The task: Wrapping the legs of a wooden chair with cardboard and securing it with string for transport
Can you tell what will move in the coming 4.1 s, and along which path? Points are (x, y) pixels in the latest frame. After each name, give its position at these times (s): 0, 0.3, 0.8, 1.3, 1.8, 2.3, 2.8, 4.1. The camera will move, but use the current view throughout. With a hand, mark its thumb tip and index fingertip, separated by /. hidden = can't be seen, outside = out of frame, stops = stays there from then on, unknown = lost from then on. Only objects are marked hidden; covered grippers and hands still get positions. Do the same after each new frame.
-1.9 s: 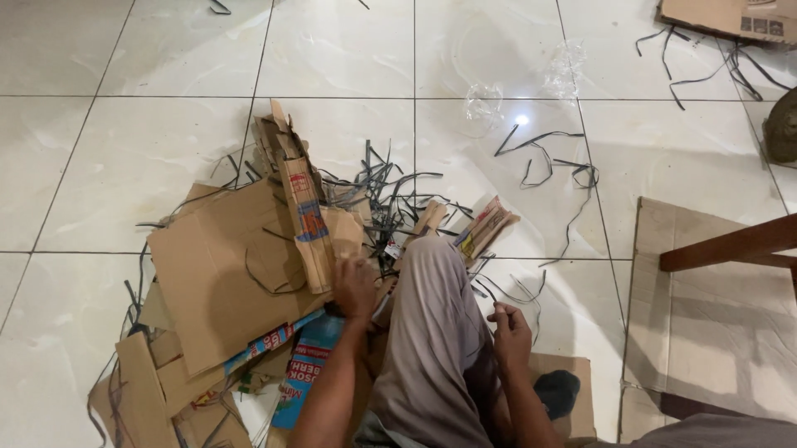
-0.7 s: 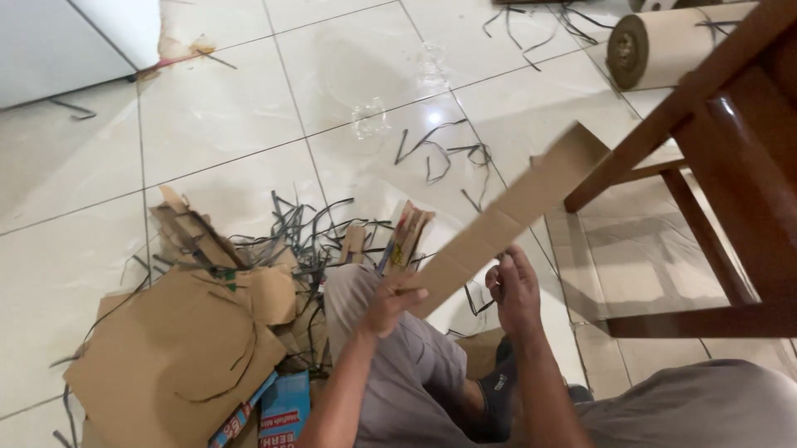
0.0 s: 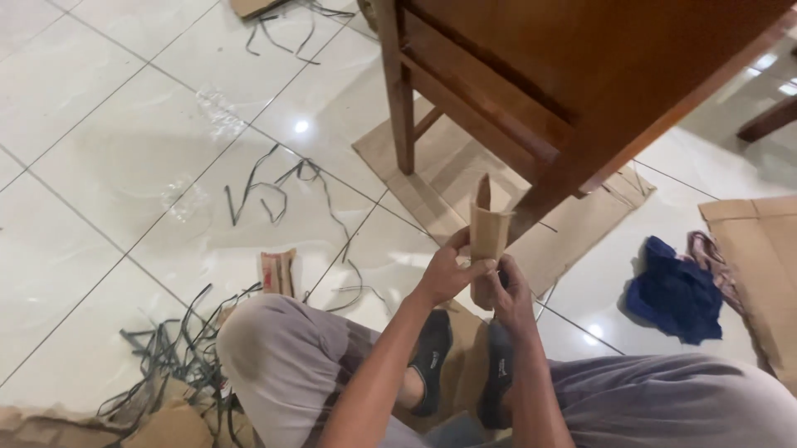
long cardboard strip: (487, 246) (534, 244) (525, 226) (531, 221) (528, 220) (531, 220) (531, 218) (537, 219)
black plastic string: hidden hidden hidden hidden hidden (539, 251) (551, 255) (548, 233)
left hand: (497, 267)/(480, 228) (543, 270)/(516, 225) (539, 246)/(507, 213) (558, 237)/(535, 202) (552, 235)/(539, 215) (553, 239)/(535, 218) (552, 240)/(536, 219) (543, 229)/(541, 214)
right hand: (483, 272)/(483, 268) (522, 272)/(523, 260) (522, 250)/(531, 240) (516, 248)/(525, 242) (512, 248)/(523, 242) (546, 257)/(540, 253) (570, 264)/(566, 263) (528, 231)/(554, 215)

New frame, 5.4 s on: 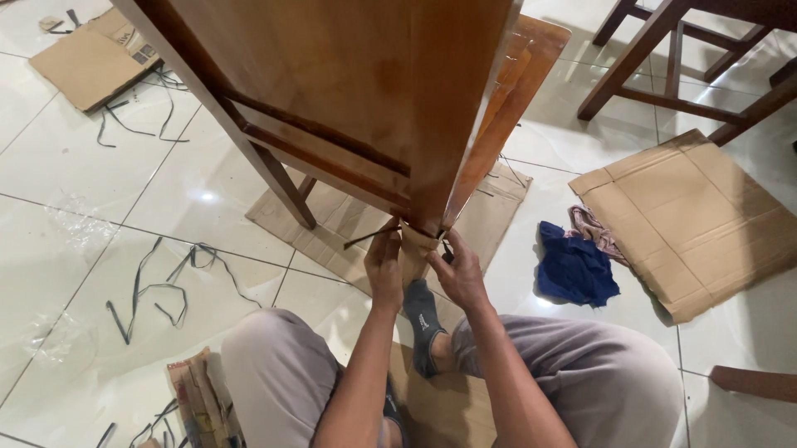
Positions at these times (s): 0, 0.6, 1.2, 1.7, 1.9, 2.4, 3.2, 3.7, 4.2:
black plastic string: (392, 229) (422, 246) (423, 246) (424, 253) (424, 249) (420, 251) (424, 261) (424, 258) (428, 264)
left hand: (401, 240)/(397, 223) (404, 237)/(405, 238) (412, 249)/(413, 249) (417, 257)/(418, 261) (418, 256)/(419, 260) (420, 258)/(425, 262) (430, 267)/(429, 273) (429, 281)/(429, 278) (431, 283)/(432, 284)
right hand: (430, 256)/(432, 233) (423, 253)/(438, 237) (447, 245)/(443, 241) (435, 259)/(432, 259) (431, 252)/(434, 262) (428, 247)/(435, 256) (430, 303)/(425, 293) (428, 264)/(427, 267) (437, 274)/(434, 271)

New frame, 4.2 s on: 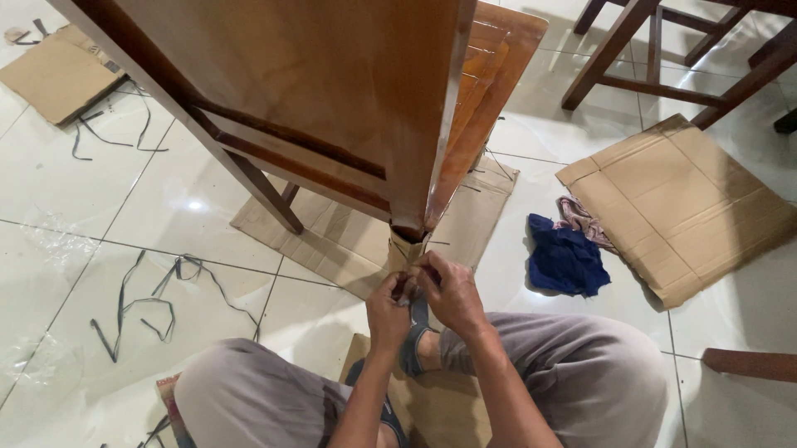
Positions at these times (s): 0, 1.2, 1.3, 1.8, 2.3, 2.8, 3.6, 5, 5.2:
black plastic string: (410, 260) (416, 255) (416, 254) (414, 262) (409, 253) (414, 246) (413, 241) (414, 248) (411, 252)
left hand: (415, 280)/(416, 280) (394, 258)/(410, 264) (398, 259)/(413, 264) (413, 269)/(421, 275) (378, 250)/(371, 265) (361, 236)/(371, 246) (387, 213)/(376, 230) (405, 247)/(404, 248) (409, 250)/(409, 255)
right hand: (419, 270)/(416, 267) (423, 261)/(422, 270) (421, 265)/(422, 272) (424, 272)/(420, 275) (434, 250)/(444, 242) (432, 241)/(437, 243) (435, 240)/(435, 239) (426, 259)/(426, 254) (424, 259)/(425, 256)

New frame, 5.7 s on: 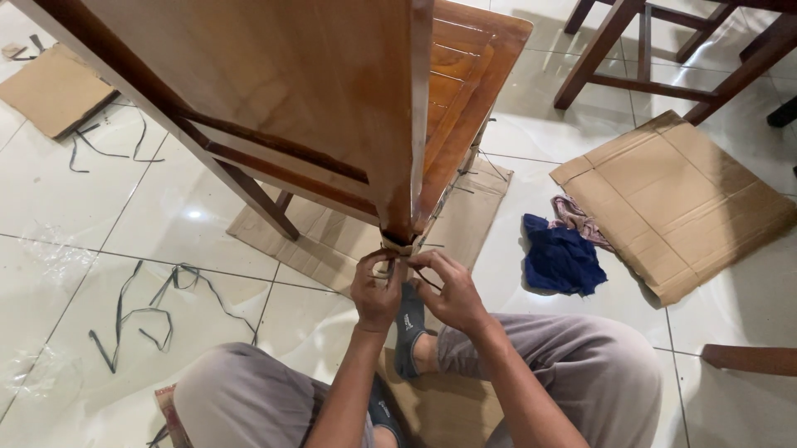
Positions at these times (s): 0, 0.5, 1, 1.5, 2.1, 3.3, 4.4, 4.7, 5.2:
left hand: (397, 255)/(387, 254) (401, 260)/(390, 261) (403, 262)/(397, 265) (407, 260)/(418, 256) (406, 262)/(410, 261) (405, 263)/(403, 259) (403, 263)/(406, 264) (389, 257)/(395, 257) (382, 251)/(387, 253)
right hand: (415, 280)/(408, 263) (435, 285)/(403, 260) (429, 275)/(412, 261) (419, 276)/(413, 274) (422, 273)/(413, 269) (417, 261)/(414, 257) (415, 268)/(413, 263) (427, 262)/(427, 261) (431, 260)/(433, 264)

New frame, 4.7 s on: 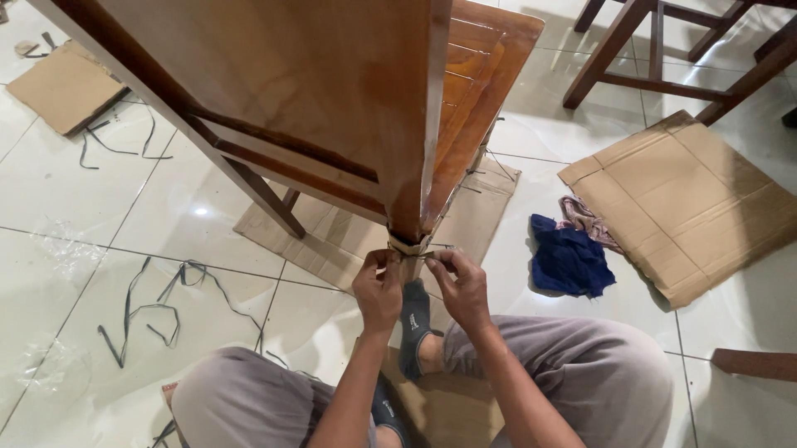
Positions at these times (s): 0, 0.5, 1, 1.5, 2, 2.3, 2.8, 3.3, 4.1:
black plastic string: (413, 255) (412, 255) (417, 253) (424, 243) (421, 246) (420, 247) (418, 251) (416, 253) (412, 248)
left hand: (392, 255)/(398, 256) (385, 250)/(390, 252) (402, 253)/(380, 238) (432, 253)/(410, 237) (432, 250)/(401, 231) stops
right hand: (430, 261)/(430, 260) (434, 259)/(436, 263) (440, 257)/(439, 255) (436, 237)/(436, 235) (429, 239)/(420, 233) (420, 225)/(422, 233) (426, 226)/(421, 220) (411, 235)/(407, 231) (418, 222)/(413, 227)

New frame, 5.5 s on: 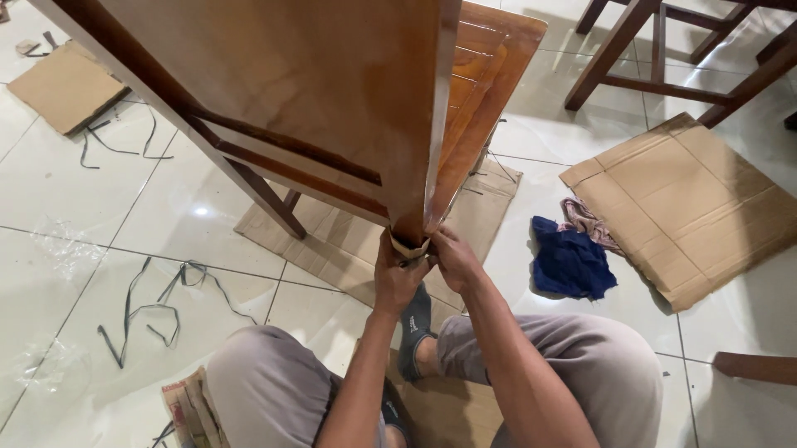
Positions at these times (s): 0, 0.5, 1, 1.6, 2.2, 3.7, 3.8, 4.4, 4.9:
black plastic string with a loop: (215, 280) (215, 280) (215, 280) (215, 280) (215, 280) (189, 303) (188, 301) (298, 324) (355, 318)
left hand: (437, 259)/(406, 229) (431, 265)/(399, 235) (403, 289)/(385, 269) (391, 302)/(386, 293) (340, 331)/(335, 324) (253, 353)/(238, 346) (259, 349)/(252, 343) (331, 341)/(342, 335) (329, 304)/(338, 304)
right hand: (426, 225)/(418, 232) (436, 242)/(428, 246) (423, 288)/(423, 289) (407, 309)/(405, 308) (355, 349)/(356, 349) (315, 386)/(317, 390) (315, 379)/(317, 384) (328, 330)/(321, 334) (403, 324)/(401, 326)

